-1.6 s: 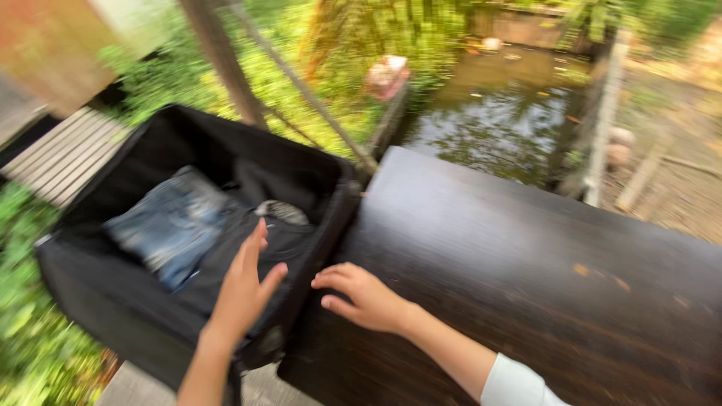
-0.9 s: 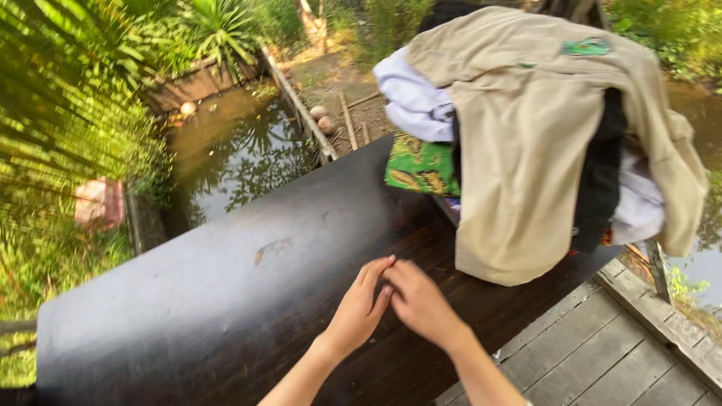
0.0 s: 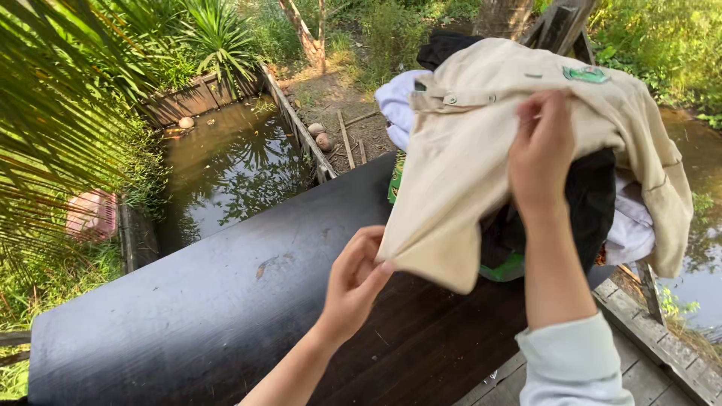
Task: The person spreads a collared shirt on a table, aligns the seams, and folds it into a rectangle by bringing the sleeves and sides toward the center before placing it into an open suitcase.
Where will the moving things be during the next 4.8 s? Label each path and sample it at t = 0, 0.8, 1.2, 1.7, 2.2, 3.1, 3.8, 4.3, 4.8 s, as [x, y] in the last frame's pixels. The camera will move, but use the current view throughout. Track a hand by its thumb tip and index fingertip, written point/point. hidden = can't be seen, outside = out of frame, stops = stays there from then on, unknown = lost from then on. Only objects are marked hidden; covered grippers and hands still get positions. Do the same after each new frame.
cream collared shirt with green badge: [513, 135] [392, 302] [261, 364] [234, 373] [245, 375] [233, 349] [248, 351] [270, 341] [267, 345]
left hand: [390, 262]/[388, 254] outside outside [143, 388]/[130, 370] [138, 320]/[125, 322] [201, 387]/[175, 367] outside/[148, 395] outside outside
right hand: [518, 111]/[524, 115] [513, 277]/[493, 252] outside [331, 330]/[340, 298] [387, 310]/[380, 291] [315, 392]/[302, 372] [452, 308]/[438, 306] [351, 310]/[350, 279] [374, 308]/[371, 280]

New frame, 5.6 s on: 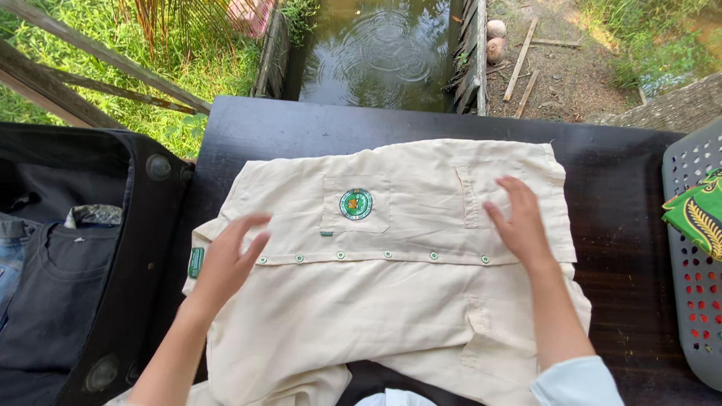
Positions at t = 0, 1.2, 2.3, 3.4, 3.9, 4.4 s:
cream collared shirt with green badge: [389, 265] [390, 254] [389, 233] [397, 232] [394, 232] [387, 233]
left hand: [267, 237]/[266, 220] [213, 98]/[224, 91] [391, 213]/[398, 182] [510, 224]/[531, 219] [527, 226]/[560, 204] [537, 246]/[554, 223]
right hand: [486, 206]/[498, 183] [491, 186]/[488, 176] [565, 220]/[578, 210] [573, 244]/[575, 242] [565, 239]/[566, 237] [598, 326]/[610, 314]

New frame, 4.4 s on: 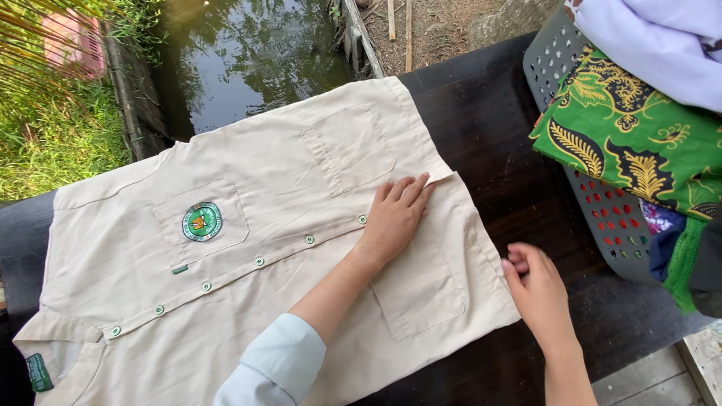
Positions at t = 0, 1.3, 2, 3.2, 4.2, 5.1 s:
cream collared shirt with green badge: [276, 259] [281, 252] [278, 256] [280, 257] [303, 250] [311, 254]
left hand: [424, 210]/[430, 183] [417, 208]/[430, 182] [425, 209]/[429, 169] [379, 248]/[381, 209] [378, 109]/[386, 93] [386, 98]/[392, 87]
right hand: [504, 265]/[512, 248] [515, 300]/[524, 286] [455, 183]/[461, 180] [498, 245]/[516, 243] [426, 284]/[434, 244] [427, 282]/[434, 246]

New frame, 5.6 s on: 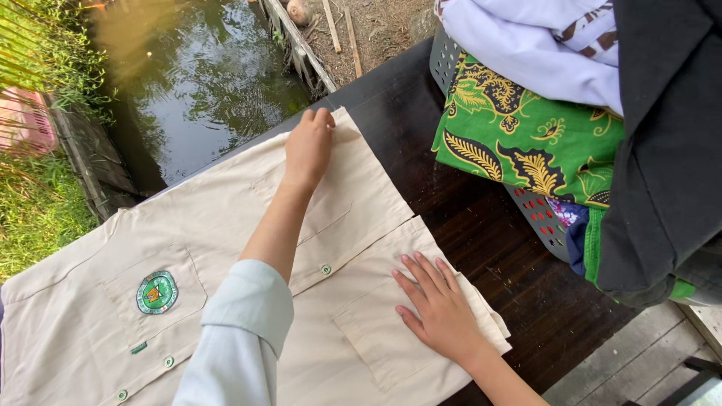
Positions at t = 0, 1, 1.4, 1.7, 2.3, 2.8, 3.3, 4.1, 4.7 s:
cream collared shirt with green badge: [293, 299] [262, 303] [266, 303] [268, 308] [257, 309] [249, 323] [270, 313] [276, 313] [267, 323]
left hand: [327, 128]/[328, 118] [412, 215]/[422, 201] [413, 204]/[409, 203] [417, 205]/[414, 199] [385, 212]/[380, 208] [294, 308]/[278, 280] outside [177, 352]/[144, 331] [101, 334]/[66, 318]
right hand: [395, 307]/[394, 270] [500, 310]/[496, 308] [503, 322]/[510, 332] [504, 333]/[516, 341] [401, 264]/[396, 235] [409, 264]/[410, 229] [390, 286]/[390, 242] [384, 215]/[394, 176] [332, 189]/[324, 174]

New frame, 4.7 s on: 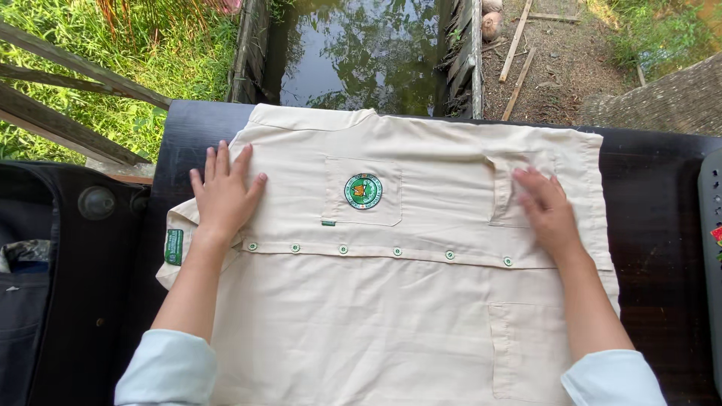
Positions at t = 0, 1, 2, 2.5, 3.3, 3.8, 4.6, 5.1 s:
cream collared shirt with green badge: [395, 259] [404, 262] [414, 238] [400, 239] [393, 247] [403, 256] [388, 252] [405, 253]
left hand: [264, 176]/[246, 145] [321, 312]/[313, 270] outside outside [393, 292]/[389, 267] [580, 287]/[589, 256] [515, 278]/[533, 247] [235, 291]/[196, 290]
right hand: [529, 187]/[524, 170] [489, 306]/[505, 263] [602, 355]/[621, 364] [606, 339]/[622, 335] [619, 247]/[630, 248] [613, 248]/[626, 250] [581, 248]/[602, 248] [603, 230]/[635, 232]

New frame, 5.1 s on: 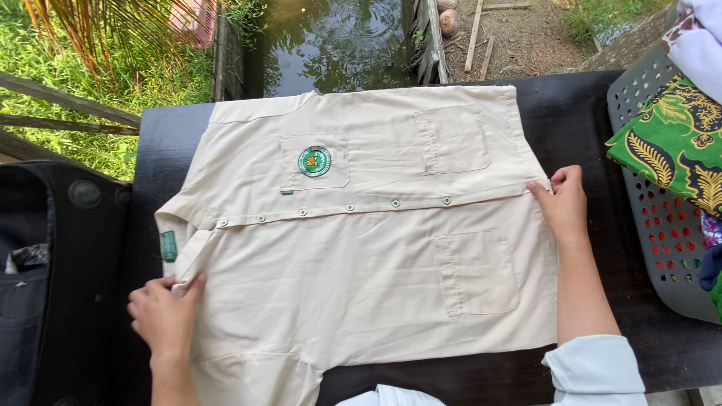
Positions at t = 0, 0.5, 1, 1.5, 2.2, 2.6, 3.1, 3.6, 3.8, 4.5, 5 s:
cream collared shirt with green badge: [355, 226] [356, 229] [326, 363] [353, 269] [347, 274] [357, 267] [375, 241] [363, 242] [346, 238] [354, 238] [360, 240]
left hand: [204, 281]/[168, 285] [227, 334]/[211, 343] [150, 321]/[141, 302] [258, 280]/[230, 231] [114, 11]/outside [400, 246]/[405, 235] [363, 157]/[356, 130] [251, 207]/[232, 180] [285, 189]/[271, 160] [309, 149]/[317, 136] [337, 144]/[338, 118]
right hand: [529, 183]/[556, 180] [552, 209]/[547, 190] [604, 260]/[600, 254] [522, 244]/[520, 243] [536, 246]/[535, 244] [528, 255]/[527, 257] [527, 241]/[534, 253] [518, 221]/[539, 226] [457, 175]/[474, 151] [442, 136]/[451, 116] [475, 139]/[492, 117]

